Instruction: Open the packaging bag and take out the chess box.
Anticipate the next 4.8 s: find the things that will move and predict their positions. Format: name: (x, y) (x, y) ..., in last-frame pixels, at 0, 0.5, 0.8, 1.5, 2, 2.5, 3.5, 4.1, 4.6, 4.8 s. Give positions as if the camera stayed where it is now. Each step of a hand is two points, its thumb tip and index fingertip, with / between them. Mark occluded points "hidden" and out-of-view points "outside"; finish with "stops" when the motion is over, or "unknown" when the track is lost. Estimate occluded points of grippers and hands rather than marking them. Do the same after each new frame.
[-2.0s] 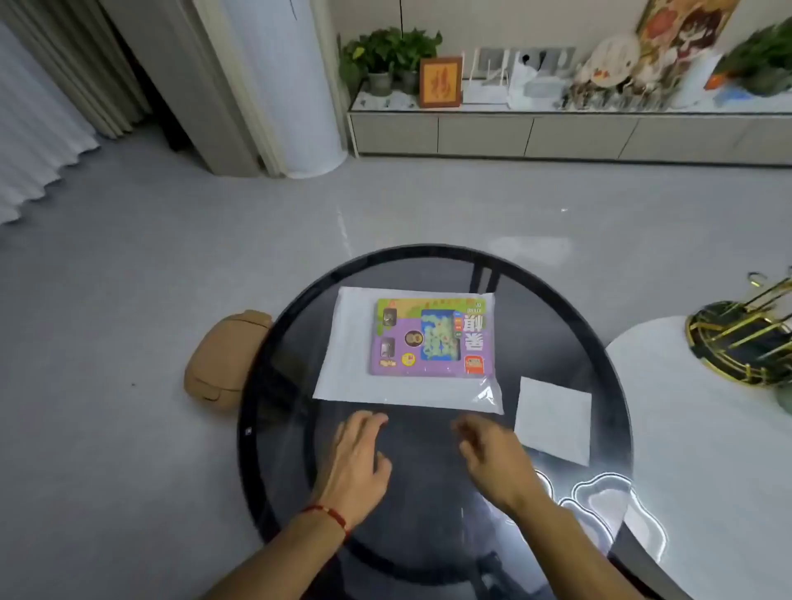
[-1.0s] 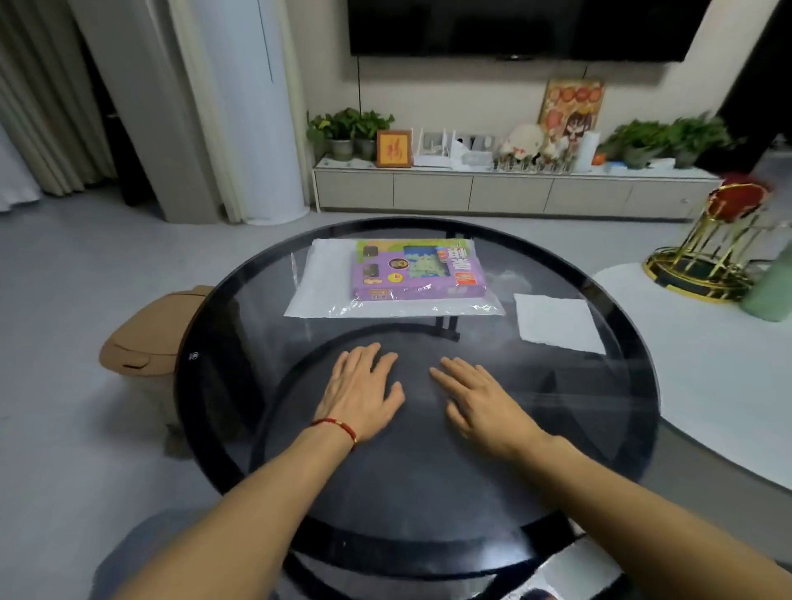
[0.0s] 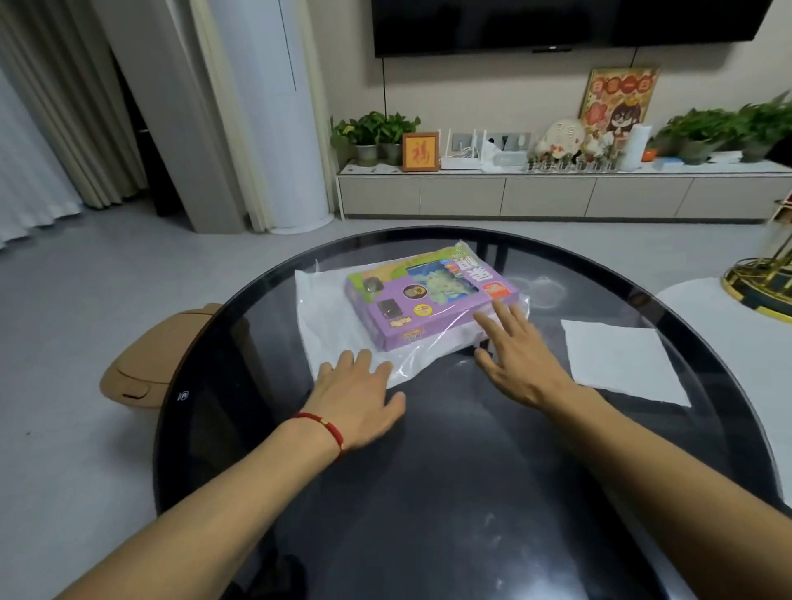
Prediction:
clear and white plastic bag: (402, 315) (411, 342) (407, 343) (428, 350) (432, 352) (425, 358) (366, 355) (398, 372) (383, 363) (363, 357)
purple cardboard chess box: (429, 294) (420, 307) (398, 308) (403, 320) (393, 332) (386, 344) (405, 352) (418, 368) (441, 359) (449, 362)
left hand: (399, 392)/(383, 370) (373, 371)/(381, 330) (430, 396)/(401, 345) (430, 336)/(423, 372) (412, 352)/(405, 342) (396, 350)/(402, 340) (240, 334)/(242, 331) (290, 361)/(271, 343) (391, 359)/(394, 325) (391, 362)/(394, 333)
right hand: (479, 349)/(480, 313) (466, 367)/(465, 316) (473, 341)/(469, 317) (480, 393)/(483, 410) (458, 363)/(459, 352) (442, 358)/(452, 363) (476, 367)/(466, 359) (498, 377)/(491, 390) (513, 369)/(491, 388) (525, 365)/(510, 387)

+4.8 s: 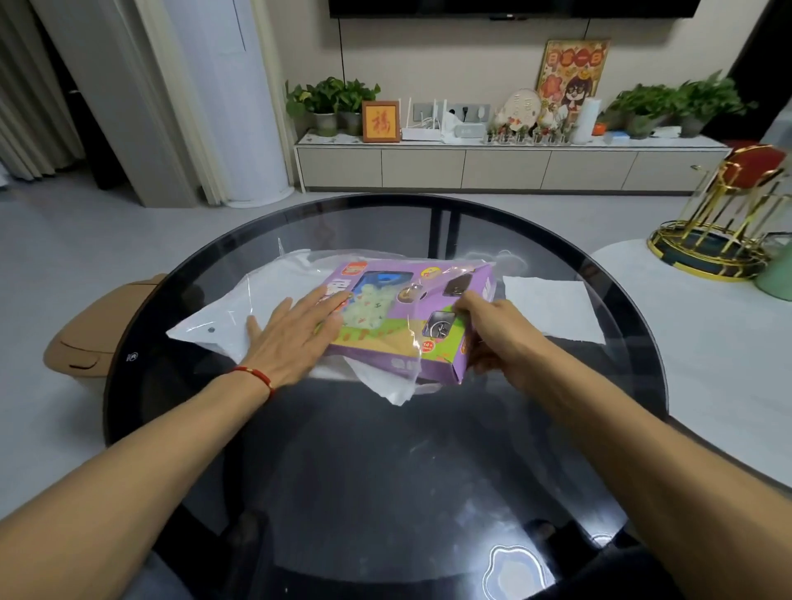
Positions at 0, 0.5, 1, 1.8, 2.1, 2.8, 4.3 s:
clear and white plastic bag: (316, 315) (305, 322) (306, 333) (249, 310) (256, 294) (262, 156) outside
purple cardboard chess box: (398, 317) (400, 336) (415, 334) (456, 341) (446, 368) (390, 366) (387, 354)
left hand: (338, 314)/(343, 289) (349, 313)/(345, 284) (362, 322)/(353, 290) (262, 315)/(244, 299) (234, 284)/(222, 271) (244, 158)/(243, 107) (594, 320)/(618, 305)
right hand: (459, 309)/(447, 331) (452, 341)/(457, 356) (471, 330)/(477, 304) (535, 324)/(533, 313) (528, 360)/(526, 342) (473, 348)/(488, 363) (770, 387)/outside

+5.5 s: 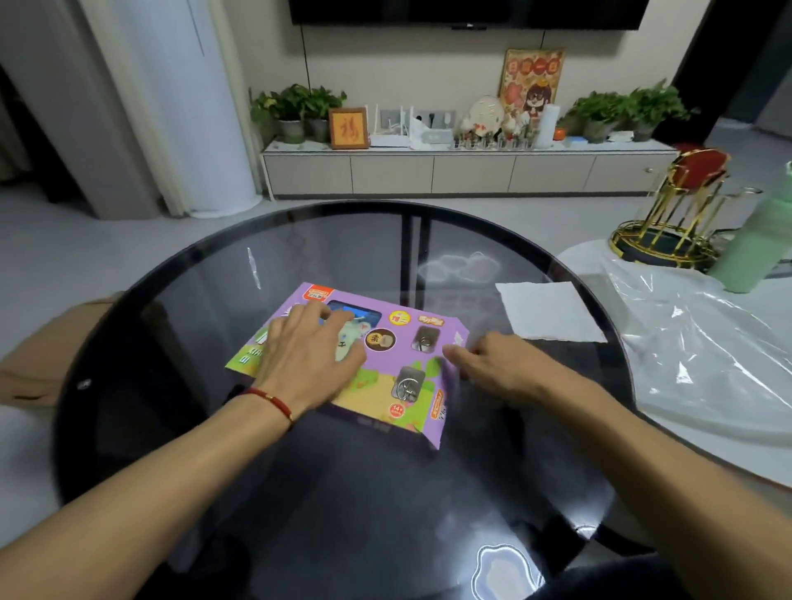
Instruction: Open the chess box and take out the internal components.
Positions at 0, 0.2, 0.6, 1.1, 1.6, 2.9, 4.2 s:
purple cardboard chess box: (353, 356) (351, 352) (347, 340) (331, 332) (206, 301) (509, 232) (491, 236)
clear plastic insert tray: hidden hidden hidden (431, 351) (395, 351) (379, 353) (379, 353)
blue chess case with clear lid: hidden hidden hidden (306, 323) (380, 341) (350, 340) (350, 340)
metal ring puzzle: hidden hidden hidden (430, 325) (462, 328) (452, 317) (424, 329)
metal ring puzzle: hidden hidden hidden (427, 366) (460, 370) (428, 377) (428, 377)
red-lined white chessboard sheet: hidden hidden hidden hidden (429, 333) (396, 337) (396, 337)
left hand: (359, 340)/(347, 320) (303, 331)/(283, 312) (306, 322)/(279, 307) (268, 315)/(251, 297) (140, 293)/(125, 285) (472, 228)/(438, 217) (323, 354)/(327, 320)
right hand: (446, 344)/(475, 376) (430, 338)/(439, 369) (431, 332)/(421, 326) (430, 352)/(446, 338) (456, 362)/(474, 350) (507, 298)/(524, 310) (425, 325)/(424, 326)

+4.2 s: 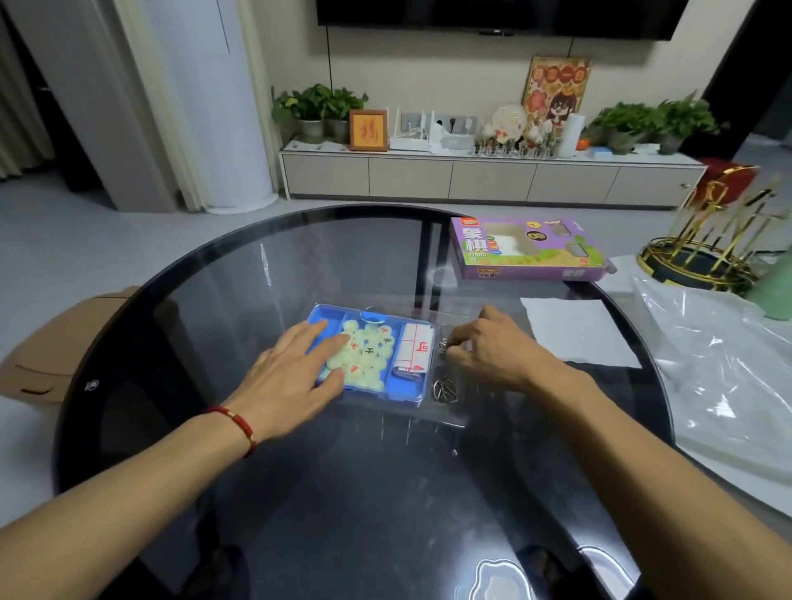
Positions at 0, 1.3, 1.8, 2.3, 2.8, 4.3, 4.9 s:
clear plastic insert tray: (394, 362) (394, 362) (394, 362) (394, 362) (394, 362) (386, 391) (376, 379)
blue chess case with clear lid: (368, 354) (368, 354) (368, 354) (368, 354) (368, 354) (365, 337) (439, 275)
metal ring puzzle: (447, 345) (489, 284) stops
metal ring puzzle: (444, 391) (442, 387) (464, 329) (511, 286) (504, 289) stops
red-lined white chessboard sheet: (413, 349) (413, 349) (413, 349) (413, 349) (413, 349) (393, 364) (458, 299)
left hand: (340, 368)/(344, 330) (339, 365)/(343, 329) (340, 364)/(343, 330) (338, 366)/(345, 328) (340, 367)/(343, 331) (327, 358)/(283, 327) (371, 353)/(363, 334)
right hand: (448, 342)/(446, 341) (439, 388)/(446, 382) (469, 317)/(471, 340) (516, 269)/(522, 282) (435, 346)/(431, 341) (395, 327)/(403, 336) (473, 277)/(481, 271)

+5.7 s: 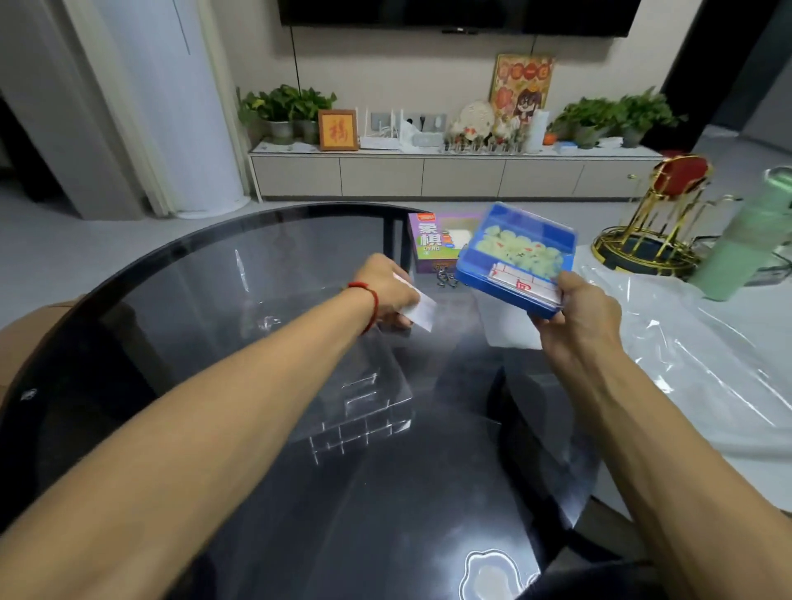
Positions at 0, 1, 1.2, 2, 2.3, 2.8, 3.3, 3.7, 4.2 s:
clear plastic insert tray: (334, 377) (334, 377) (329, 329) (365, 227) (356, 226) stops
blue chess case with clear lid: (517, 259) (469, 265) (465, 264) (456, 272) (376, 292) (319, 368) (323, 373) (334, 376) (332, 373)
small white paper slip: (417, 306) (448, 311) stops
red-lined white chessboard sheet: (525, 283) (479, 287) (477, 288) (465, 303) (396, 326) (334, 405) (337, 412) (351, 416) (356, 414)
left hand: (409, 303)/(414, 296) (306, 393)/(305, 376) (328, 371)/(317, 341) (347, 224)/(339, 220) (332, 284)/(356, 301) (279, 359)/(275, 386) (285, 359)/(286, 362) (297, 362)/(297, 361) (379, 412)/(351, 338)
right hand: (547, 277)/(553, 268) (504, 273)/(516, 267) (499, 271)/(512, 266) (490, 278)/(498, 268) (416, 296)/(417, 285) (356, 348)/(375, 368) (350, 353)/(377, 357) (360, 361)/(383, 352) (387, 367)/(398, 377)

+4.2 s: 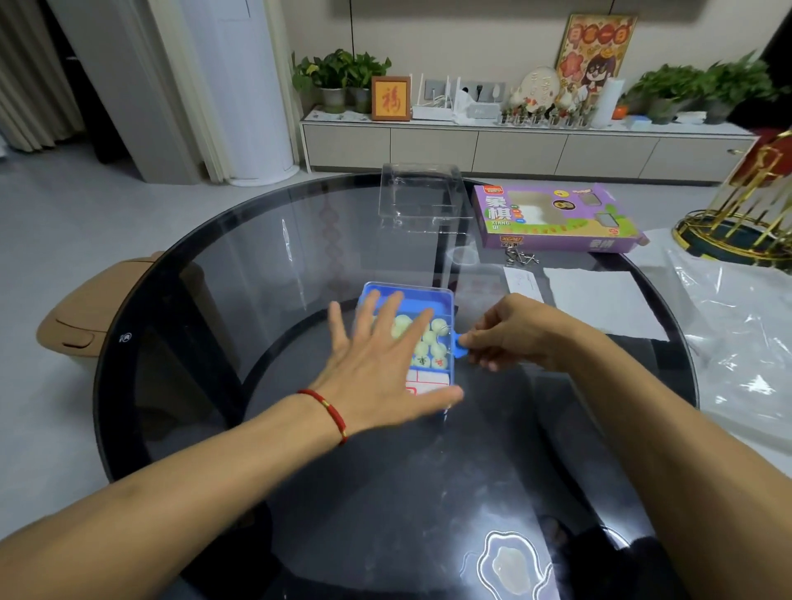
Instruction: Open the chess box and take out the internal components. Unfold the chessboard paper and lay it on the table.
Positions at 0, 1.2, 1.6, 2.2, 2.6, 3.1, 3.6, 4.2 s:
blue chess case with clear lid: (408, 340) (400, 332) (360, 309) (288, 248) stops
red-lined white chessboard sheet: (427, 384) (420, 369) (446, 291) (419, 335) (415, 329) (398, 314) (370, 333) (424, 300)
left hand: (458, 383)/(426, 307) (260, 350)/(255, 312) (221, 312)/(212, 281) (189, 298)/(160, 278) (307, 278)/(303, 258) (377, 326)/(352, 258) (352, 293)/(342, 292) (381, 282)/(394, 313)
right hand: (458, 340)/(468, 351) (412, 393)/(408, 342) (454, 276)/(451, 277) (425, 332)/(430, 316) (403, 335)/(416, 308) (414, 302)/(421, 293) (375, 322)/(389, 292) (445, 259)/(437, 271)

